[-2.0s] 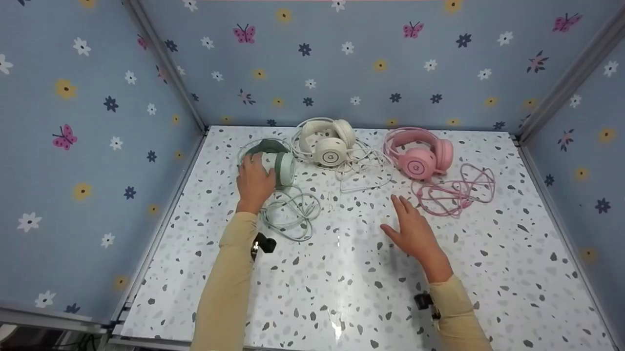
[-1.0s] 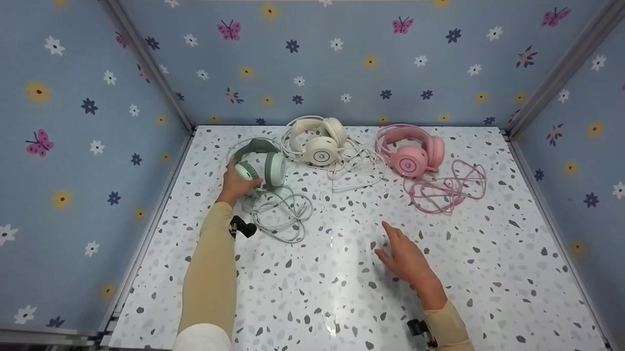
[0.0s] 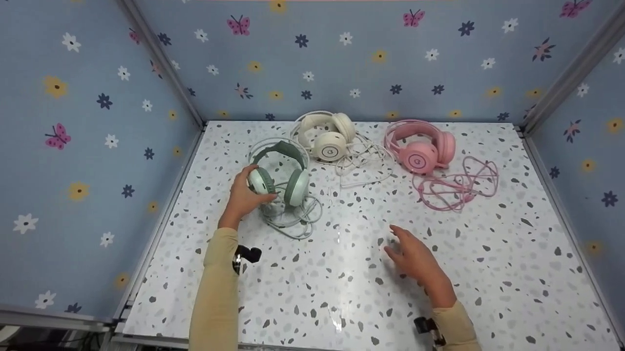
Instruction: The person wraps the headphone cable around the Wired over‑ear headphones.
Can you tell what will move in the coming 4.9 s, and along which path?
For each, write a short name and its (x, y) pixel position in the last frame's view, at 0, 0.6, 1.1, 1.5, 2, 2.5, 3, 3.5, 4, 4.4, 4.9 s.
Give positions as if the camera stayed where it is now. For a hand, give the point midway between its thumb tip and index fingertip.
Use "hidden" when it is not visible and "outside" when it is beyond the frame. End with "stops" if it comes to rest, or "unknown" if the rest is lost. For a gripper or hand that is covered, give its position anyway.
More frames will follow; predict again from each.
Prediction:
green wired headphones: (279, 174) (318, 186) (361, 199) (371, 206) (375, 213) (376, 208) (386, 204) (390, 200) (397, 189) (410, 164) (426, 159)
left hand: (259, 176) (295, 190) (330, 204) (338, 213) (341, 220) (332, 198) (325, 195) (329, 202) (344, 221) (360, 243) (340, 264)
right hand: (378, 233) (387, 220) (391, 177) (390, 177) (386, 185) (397, 186) (416, 188) (428, 194) (439, 198) (444, 191) (453, 169)

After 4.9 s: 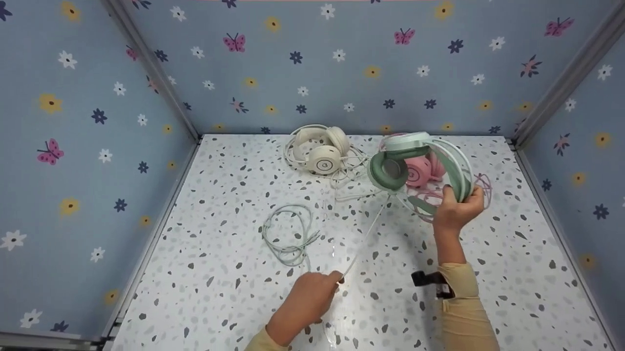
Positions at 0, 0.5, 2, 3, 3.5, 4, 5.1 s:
green wired headphones: (418, 174) (421, 175) (378, 239) (401, 181) (414, 174) (433, 172) (402, 212)
left hand: (334, 279) (311, 248) (308, 159) (335, 238) (329, 256) (320, 264) (291, 169)
right hand: (445, 183) (450, 184) (406, 205) (442, 191) (451, 188) (464, 181) (425, 187)

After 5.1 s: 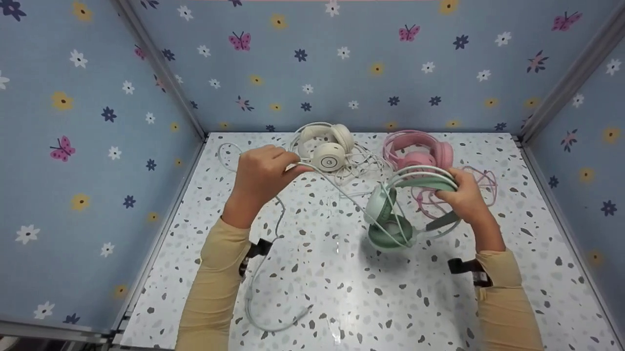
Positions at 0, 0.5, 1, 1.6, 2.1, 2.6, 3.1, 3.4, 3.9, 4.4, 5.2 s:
green wired headphones: (406, 207) (389, 235) (389, 227) (411, 177) (419, 167) (449, 157) (445, 163) (439, 168) (419, 181) (397, 215) (388, 240)
left hand: (296, 164) (302, 132) (320, 175) (347, 216) (347, 237) (335, 257) (325, 261) (328, 251) (318, 207) (310, 164) (314, 178)
right hand: (430, 183) (412, 204) (424, 202) (448, 190) (460, 183) (490, 172) (481, 168) (473, 168) (449, 168) (411, 185) (415, 201)

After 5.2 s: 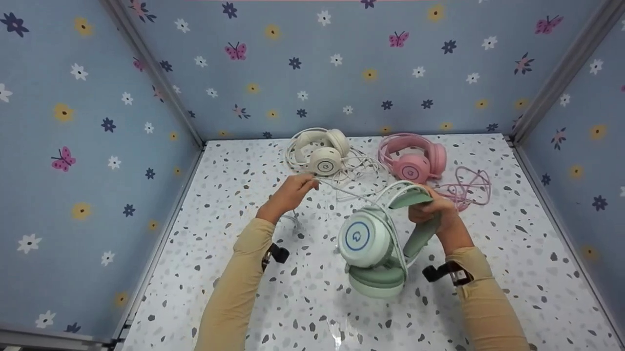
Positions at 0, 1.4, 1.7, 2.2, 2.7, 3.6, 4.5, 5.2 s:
green wired headphones: (384, 240) (404, 176) (406, 179) (396, 183) (372, 212) (360, 241) stops
left hand: (310, 181) (320, 242) (319, 240) (301, 211) (303, 178) (317, 190) (328, 215) (328, 224)
right hand: (408, 200) (434, 182) (434, 181) (424, 178) (394, 190) (384, 211) (380, 200) (368, 198)

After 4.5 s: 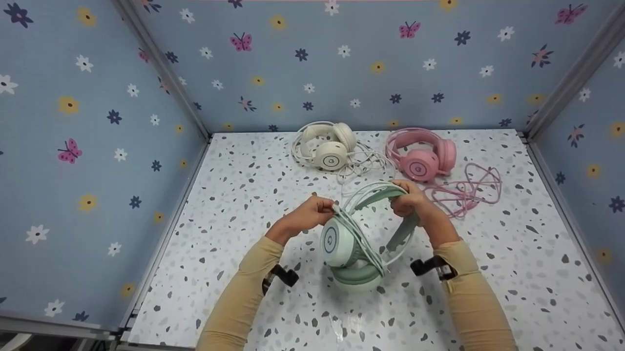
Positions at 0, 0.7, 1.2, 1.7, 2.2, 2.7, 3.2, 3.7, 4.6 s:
green wired headphones: (364, 237) (361, 237) (360, 234) (319, 204) (275, 188) stops
left hand: (332, 211) (331, 221) (326, 218) (291, 198) (253, 185) (246, 183) (248, 180) (264, 198) (310, 260)
right hand: (385, 197) (373, 195) (360, 188) (388, 199) (392, 227) (393, 236) (391, 241) (399, 242) (406, 258)

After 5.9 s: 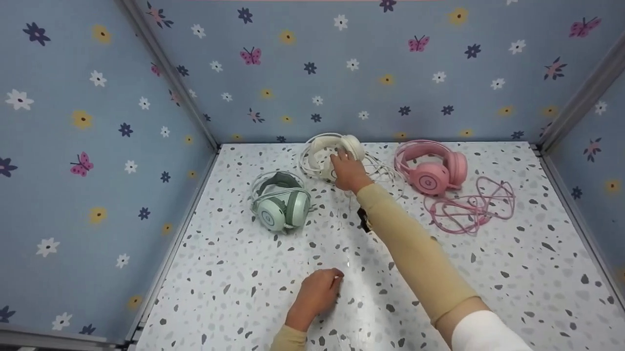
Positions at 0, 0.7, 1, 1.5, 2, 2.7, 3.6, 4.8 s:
cream wired headphones: (330, 157) (337, 173) (351, 189) (361, 221) (372, 230) (404, 246) (445, 269) (413, 259)
left hand: (335, 272) (337, 276) (333, 266) (322, 223) (341, 223) (391, 266) (358, 279) (340, 267)
right hand: (328, 164) (346, 178) (367, 195) (385, 236) (390, 248) (411, 237) (472, 255) (435, 248)

